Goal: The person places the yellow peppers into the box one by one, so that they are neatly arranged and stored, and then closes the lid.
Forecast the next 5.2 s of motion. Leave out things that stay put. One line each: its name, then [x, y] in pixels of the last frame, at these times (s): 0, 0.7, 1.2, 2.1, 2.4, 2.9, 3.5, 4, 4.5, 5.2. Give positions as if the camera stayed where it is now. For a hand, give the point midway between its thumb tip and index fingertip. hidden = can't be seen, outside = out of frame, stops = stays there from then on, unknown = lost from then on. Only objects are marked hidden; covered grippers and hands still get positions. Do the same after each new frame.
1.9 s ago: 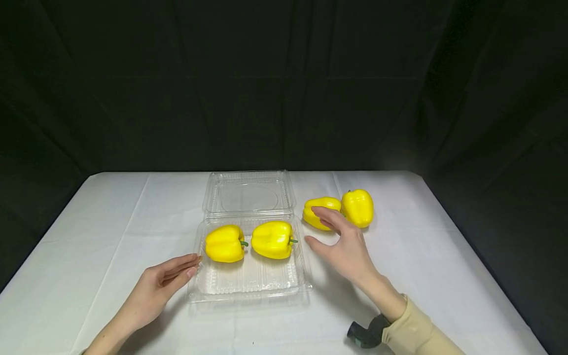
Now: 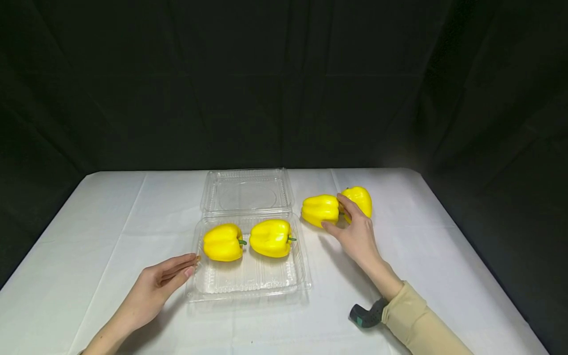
yellow bell pepper: [320, 211] [319, 212] [320, 212] [320, 211] [320, 210] [319, 208] [319, 206] [317, 206] [313, 207] [307, 209]
right hand: [339, 208] [338, 209] [338, 210] [338, 208] [338, 208] [338, 206] [338, 203] [336, 203] [333, 204] [327, 206]

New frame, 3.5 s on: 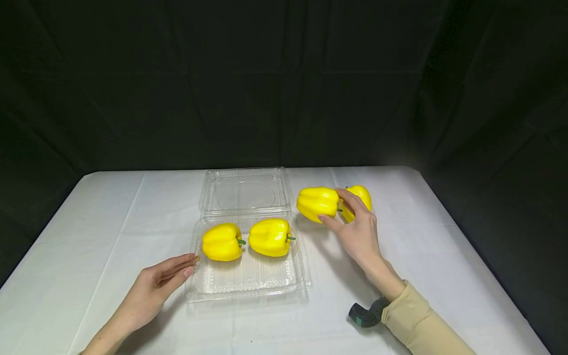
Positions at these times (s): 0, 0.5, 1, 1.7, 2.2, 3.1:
yellow bell pepper: [318, 205] [316, 205] [312, 206] [306, 208] [301, 210] [291, 216]
right hand: [337, 202] [335, 202] [332, 203] [326, 205] [322, 207] [313, 214]

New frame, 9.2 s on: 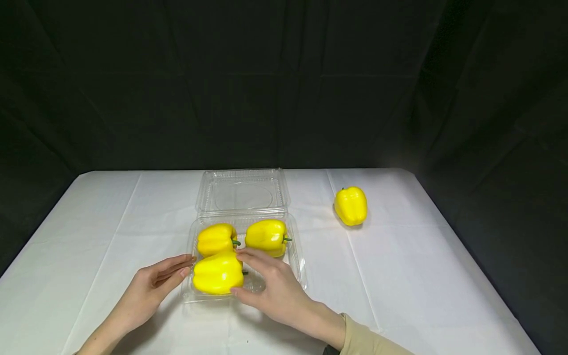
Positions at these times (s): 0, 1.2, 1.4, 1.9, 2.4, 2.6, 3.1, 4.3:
right hand: [245, 268] [253, 259] [260, 252] [272, 246] [292, 239] [298, 236] [311, 227] [343, 202]

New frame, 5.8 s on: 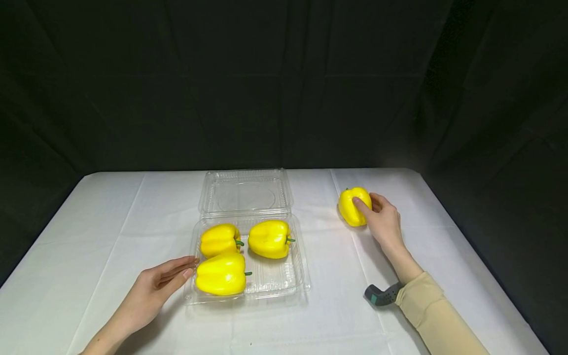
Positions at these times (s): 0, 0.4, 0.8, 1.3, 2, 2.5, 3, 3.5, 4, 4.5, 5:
yellow bell pepper: [355, 207] [353, 206] [352, 206] [349, 207] [343, 207] [338, 206] [334, 206] [327, 207] [321, 210] [314, 214] [303, 227]
right hand: [371, 195] [367, 197] [365, 196] [362, 196] [355, 196] [352, 197] [348, 198] [341, 200] [336, 203] [329, 209] [318, 219]

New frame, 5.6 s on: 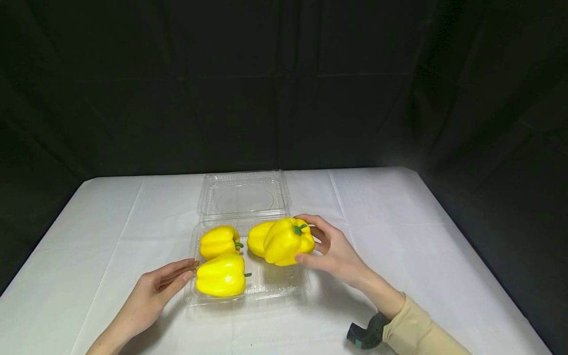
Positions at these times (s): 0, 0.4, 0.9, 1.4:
yellow bell pepper: [288, 242] [278, 254] [270, 264] hidden
right hand: [304, 234] [294, 246] [285, 256] unknown

